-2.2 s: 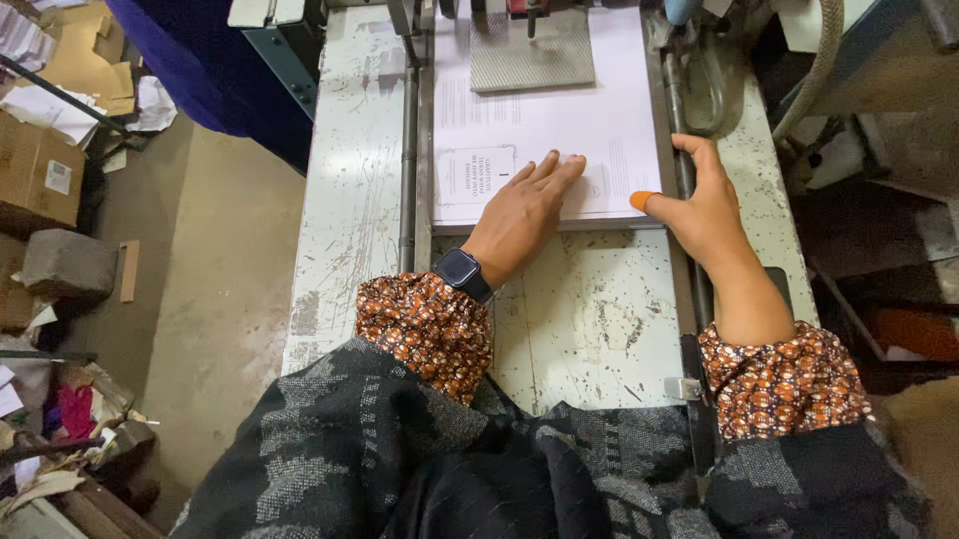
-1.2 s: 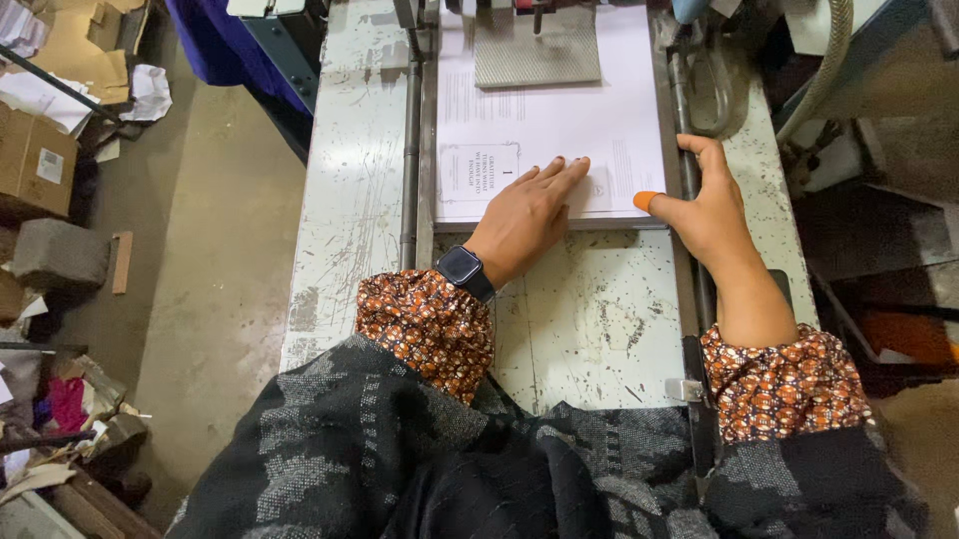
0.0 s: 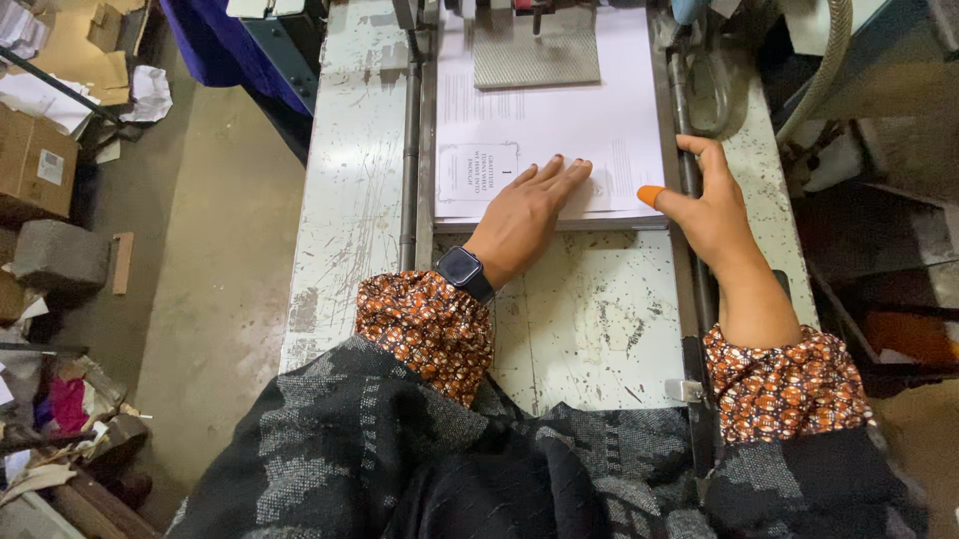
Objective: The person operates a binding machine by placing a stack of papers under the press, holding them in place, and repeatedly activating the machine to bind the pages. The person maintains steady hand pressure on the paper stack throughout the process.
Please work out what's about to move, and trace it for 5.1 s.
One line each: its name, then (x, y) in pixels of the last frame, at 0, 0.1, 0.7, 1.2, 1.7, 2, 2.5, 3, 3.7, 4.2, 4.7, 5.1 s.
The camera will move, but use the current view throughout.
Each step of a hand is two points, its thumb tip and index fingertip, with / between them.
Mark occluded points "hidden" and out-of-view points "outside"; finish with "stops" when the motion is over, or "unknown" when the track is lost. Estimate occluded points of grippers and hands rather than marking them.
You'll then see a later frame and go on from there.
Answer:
left hand: (557, 194)/(590, 162) (558, 195)/(587, 163) (560, 201)/(588, 165) (577, 211)/(589, 166) (566, 197)/(589, 163) (578, 211)/(589, 164) (568, 199)/(589, 159) (578, 204)/(591, 161) (581, 207)/(590, 160) (562, 201)/(589, 160) (582, 209)/(589, 158) (557, 196)/(587, 161)

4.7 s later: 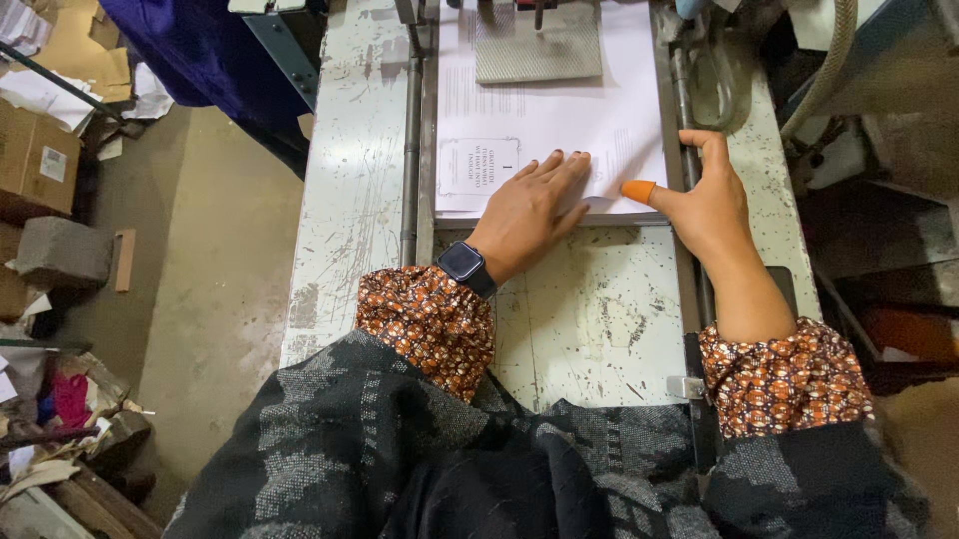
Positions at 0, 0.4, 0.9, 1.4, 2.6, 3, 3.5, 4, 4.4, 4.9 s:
left hand: (584, 205)/(590, 154) (559, 192)/(588, 157) (552, 196)/(584, 156) (563, 194)/(584, 154) (583, 214)/(585, 156) (586, 215)/(586, 158) (566, 203)/(582, 154) (576, 211)/(585, 156) (559, 201)/(583, 155) (570, 198)/(586, 155)
right hand: (626, 189)/(682, 138) (626, 184)/(682, 138) (646, 199)/(678, 135) (636, 198)/(677, 139) (636, 196)/(681, 137) (632, 194)/(680, 138) (641, 197)/(679, 135) (630, 187)/(683, 137) (645, 199)/(679, 136) (631, 191)/(680, 137)

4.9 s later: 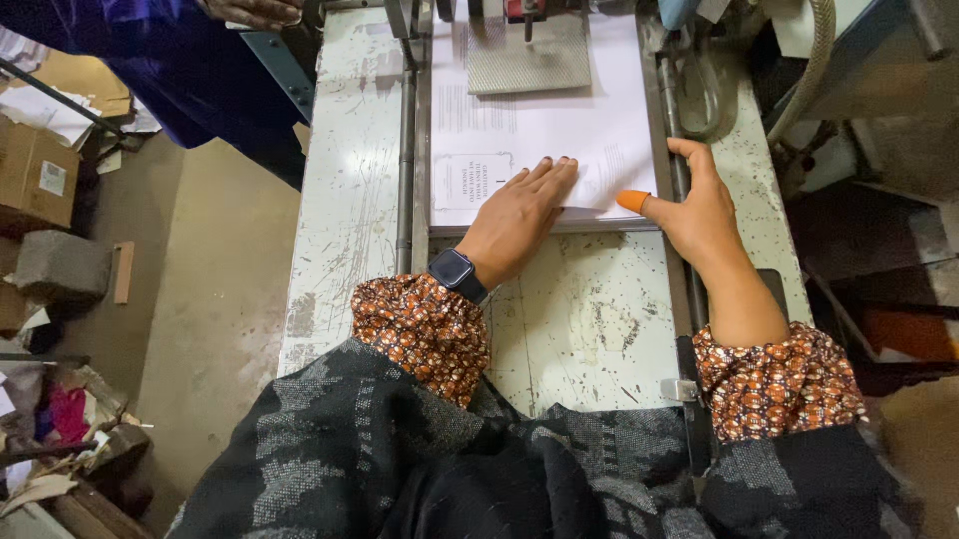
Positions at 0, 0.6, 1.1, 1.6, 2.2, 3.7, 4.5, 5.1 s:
left hand: (561, 206)/(576, 164) (568, 218)/(576, 163) (578, 221)/(576, 164) (553, 203)/(574, 163) (568, 215)/(577, 166) (555, 207)/(574, 167) (554, 202)/(574, 167) (547, 201)/(575, 164)

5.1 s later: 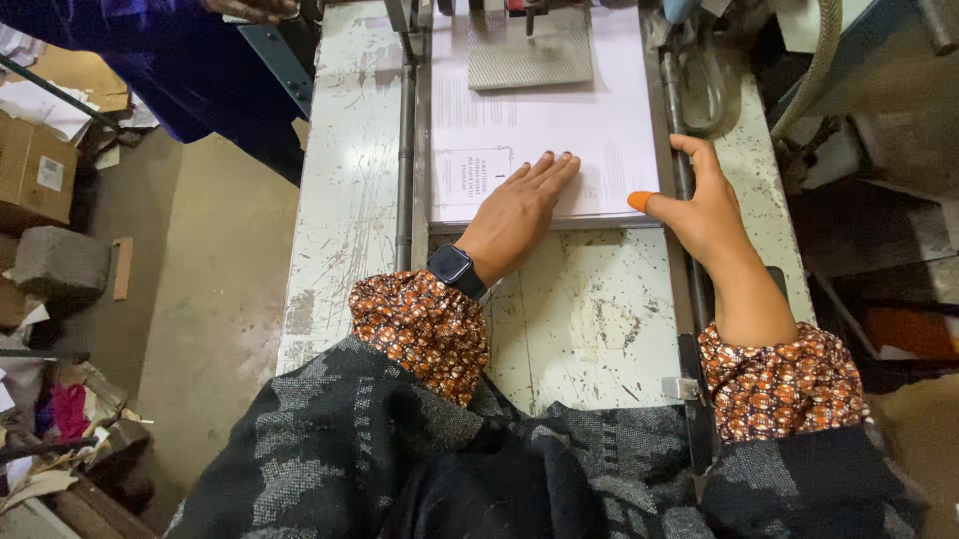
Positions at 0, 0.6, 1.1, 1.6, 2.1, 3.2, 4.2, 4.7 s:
left hand: (548, 198)/(576, 160) (550, 204)/(574, 162) (567, 214)/(578, 164) (549, 202)/(578, 163) stops

